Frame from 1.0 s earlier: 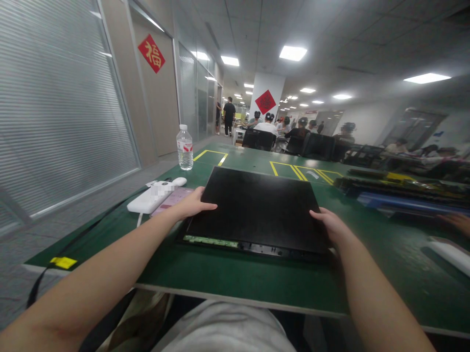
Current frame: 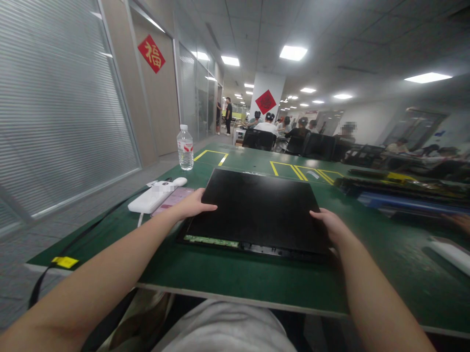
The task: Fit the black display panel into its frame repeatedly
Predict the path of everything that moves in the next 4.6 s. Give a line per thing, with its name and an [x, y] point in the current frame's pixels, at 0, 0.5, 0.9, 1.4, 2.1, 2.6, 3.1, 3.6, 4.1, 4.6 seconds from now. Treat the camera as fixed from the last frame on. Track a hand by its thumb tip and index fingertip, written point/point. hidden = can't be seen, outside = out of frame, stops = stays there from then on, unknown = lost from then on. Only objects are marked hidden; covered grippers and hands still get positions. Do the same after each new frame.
right hand: [308, 214]/[308, 211] [307, 214]/[307, 211] [307, 215]/[307, 212] [307, 216]/[307, 215] [309, 219]/[304, 213] [307, 218]/[303, 211] [311, 214]/[308, 210] [317, 211]/[315, 205] stops

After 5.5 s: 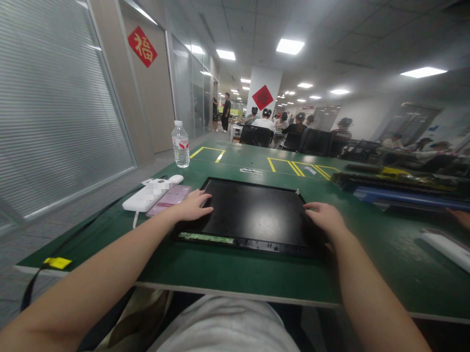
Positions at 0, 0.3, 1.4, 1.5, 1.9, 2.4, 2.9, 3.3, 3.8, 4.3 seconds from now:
left hand: [212, 209]/[211, 198] [212, 209]/[211, 197] [212, 209]/[211, 197] [212, 209]/[210, 197] [204, 203]/[204, 193] [193, 204]/[202, 197] [193, 204]/[202, 198] [191, 206]/[204, 198] [192, 204]/[202, 204] [192, 203]/[204, 203]
right hand: [308, 212]/[304, 208] [307, 212]/[302, 210] [313, 213]/[308, 211] [311, 215]/[306, 212] [312, 220]/[305, 215] stops

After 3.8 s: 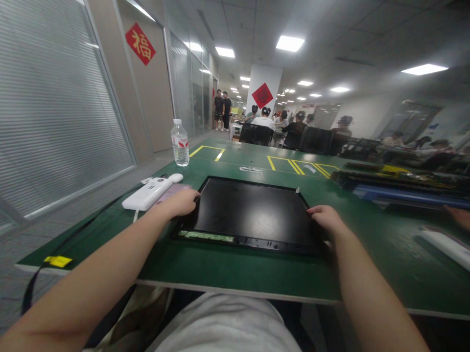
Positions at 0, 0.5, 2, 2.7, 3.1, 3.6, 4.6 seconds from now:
black display panel: [255, 209] [255, 209] [258, 201] [258, 200] [259, 201] [256, 203] [253, 203]
left hand: [192, 203]/[202, 203] [192, 202]/[204, 202] [206, 197]/[207, 181] [208, 196]/[209, 182] [208, 197]/[208, 182] [211, 194]/[205, 182] [211, 196]/[211, 185]

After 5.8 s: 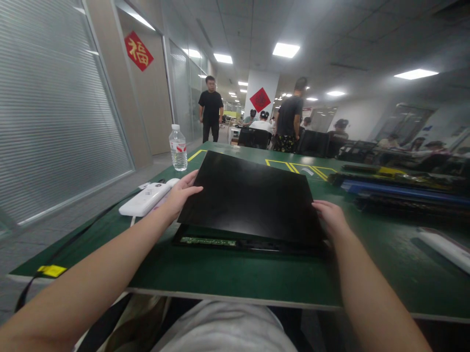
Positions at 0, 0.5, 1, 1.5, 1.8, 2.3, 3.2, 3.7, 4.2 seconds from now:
black display panel: [253, 197] [260, 196] [290, 193] [334, 195] [331, 199] [326, 198] [323, 199] [321, 199] [319, 198]
left hand: [206, 189]/[207, 170] [200, 182]/[206, 176] [210, 195]/[209, 188] [215, 215]/[214, 201] [215, 216]/[214, 203] stops
right hand: [311, 204]/[312, 203] [323, 196]/[322, 198] [336, 198]/[337, 197] [354, 201]/[359, 204] [356, 205]/[366, 207] [351, 207]/[359, 207] [343, 212]/[348, 210] [339, 212]/[343, 207] [335, 212]/[340, 206]

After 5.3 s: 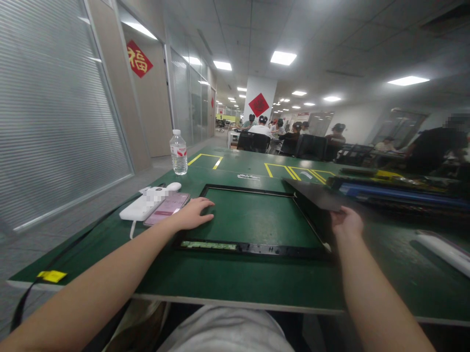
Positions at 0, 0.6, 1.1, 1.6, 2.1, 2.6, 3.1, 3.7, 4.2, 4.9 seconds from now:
black display panel: [316, 197] [296, 186] [268, 195] [241, 197] [236, 196] [241, 202] [245, 204] [246, 205] stops
left hand: [214, 216]/[216, 207] [208, 189]/[209, 186] [196, 182]/[206, 183] [191, 179]/[195, 177] [191, 179]/[193, 172] [197, 190]/[196, 179] [201, 193]/[198, 183] [203, 194]/[199, 185] [203, 194]/[200, 185] [206, 197]/[203, 188]
right hand: [338, 209]/[345, 207] [333, 200]/[338, 197] [328, 202]/[327, 199] [304, 209]/[296, 204] [307, 210]/[306, 202] [308, 210]/[309, 206] [309, 211]/[310, 207] [310, 211]/[312, 207] stops

